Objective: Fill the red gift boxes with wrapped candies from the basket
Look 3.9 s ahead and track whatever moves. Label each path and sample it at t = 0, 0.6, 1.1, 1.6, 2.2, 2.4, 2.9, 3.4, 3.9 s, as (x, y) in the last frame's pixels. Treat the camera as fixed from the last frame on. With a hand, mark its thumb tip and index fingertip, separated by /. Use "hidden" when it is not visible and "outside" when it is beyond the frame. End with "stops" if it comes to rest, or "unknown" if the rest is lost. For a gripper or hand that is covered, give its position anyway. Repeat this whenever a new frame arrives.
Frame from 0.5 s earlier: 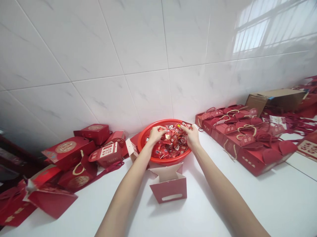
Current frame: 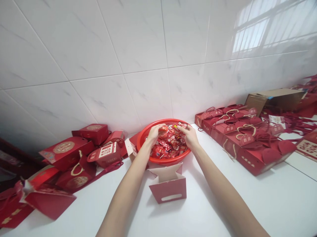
handful of red and yellow wrapped candies: (181, 128) (180, 129) (187, 126) (188, 127) (186, 127) (183, 126) (180, 126) (167, 150) (167, 158)
left hand: (165, 124)/(167, 125) (171, 128)/(171, 125) (177, 157)/(183, 148) (173, 154)/(177, 139) (177, 144)/(175, 143) (176, 133)/(174, 132) (157, 140)/(156, 128) (164, 176)/(167, 170) (163, 182)/(166, 157)
right hand: (177, 126)/(179, 125) (175, 128)/(176, 125) (181, 124)/(185, 124) (181, 124)/(186, 124) (181, 124)/(184, 124) (181, 123)/(183, 122) (174, 126)/(180, 120) (170, 151)/(171, 138) (162, 163)/(161, 156)

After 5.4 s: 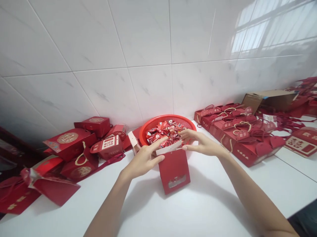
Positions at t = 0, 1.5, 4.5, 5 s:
red gift box with window: (174, 169) (176, 171) (288, 153) (288, 153)
red gift box with gold calligraphy: (54, 187) (54, 187) (115, 181) (166, 163)
left hand: (165, 157)/(169, 139) (168, 152)/(171, 147) (84, 165)/(89, 163) (154, 143)/(162, 141)
right hand: (183, 148)/(177, 136) (182, 151)/(180, 152) (195, 152)/(192, 148) (173, 167)/(175, 159)

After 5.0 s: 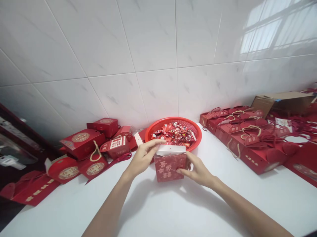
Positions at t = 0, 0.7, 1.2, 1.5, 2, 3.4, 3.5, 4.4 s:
red gift box with gold calligraphy: (170, 165) (175, 173) stops
left hand: (159, 144)/(166, 143) (166, 158)/(172, 159) (171, 152)/(176, 149) (168, 149)/(174, 138) (168, 137)/(168, 122) (163, 127)/(167, 125) (164, 129)/(169, 128) (166, 134)/(171, 133)
right hand: (177, 169)/(180, 161) (184, 157)/(186, 167) (182, 130)/(182, 133) (178, 133)/(177, 134) (177, 138)/(177, 135) (176, 142)/(174, 140) (176, 145)/(173, 145) (175, 143)/(175, 141)

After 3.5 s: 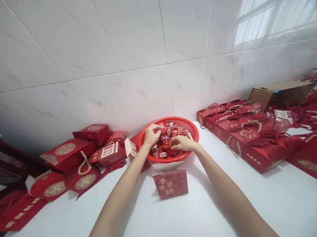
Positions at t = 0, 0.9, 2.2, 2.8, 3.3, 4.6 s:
handful of red wrapped candies: hidden (171, 146) (172, 131) (177, 129) (173, 131) (186, 124)
left hand: (158, 132)/(164, 130) (161, 137)/(166, 135) (170, 135)/(169, 126) (169, 149)/(168, 147) (169, 134)/(168, 131) (171, 150)/(174, 144)
right hand: (172, 149)/(169, 148) (171, 146)/(171, 144) (171, 133)/(170, 133) (175, 128)/(177, 124) (173, 129)/(177, 129) (187, 120)/(189, 121)

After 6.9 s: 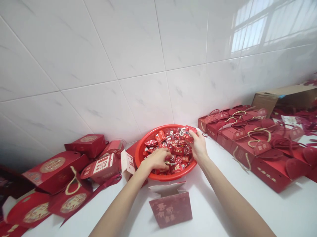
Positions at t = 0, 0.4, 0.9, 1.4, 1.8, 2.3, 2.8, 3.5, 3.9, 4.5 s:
handful of red wrapped candies: (189, 134) (188, 133) (185, 135) (184, 136) (183, 136) (172, 140) (173, 151) (173, 152) (172, 154) (163, 179)
small red wrapped candy: hidden hidden hidden hidden (163, 162) (158, 159) (160, 195) (162, 188) hidden hidden
left hand: (167, 167)/(171, 161) (168, 150)/(170, 154) (167, 144)/(165, 150) (164, 149)/(167, 148) (161, 169)/(160, 169) (157, 158)/(158, 153) (157, 198)/(159, 194) (163, 183)/(166, 176) (161, 187)/(166, 196) (164, 207)/(163, 187)
right hand: (188, 130)/(190, 131) (187, 130)/(189, 131) (185, 131)/(187, 131) (183, 131)/(186, 133) (182, 132)/(184, 133) (174, 136)/(173, 134) (178, 150)/(174, 140) (175, 154)/(172, 143) (174, 156)/(171, 145) (161, 186)/(161, 178)

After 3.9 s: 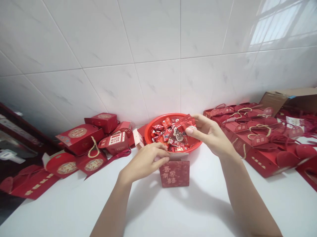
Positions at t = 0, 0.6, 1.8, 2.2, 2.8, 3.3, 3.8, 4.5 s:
red gift box with gold calligraphy: (174, 172) (175, 173) (175, 173) (175, 171) (181, 163) (189, 168) (191, 172) (190, 171)
handful of red wrapped candies: (183, 128) (174, 147) (173, 153) hidden hidden hidden hidden hidden
left hand: (169, 156)/(171, 164) (170, 170)/(169, 158) (171, 170)/(173, 156) (170, 162)/(173, 154) (174, 149)/(177, 140) (181, 153)/(180, 136) (182, 155)/(183, 148) (185, 150)/(184, 146)
right hand: (186, 129)/(183, 122) (173, 150)/(172, 147) (164, 155)/(170, 152) (175, 144)/(176, 146) (192, 156)/(185, 143) (196, 152)/(190, 147) (201, 150)/(193, 151) (201, 148)/(196, 151)

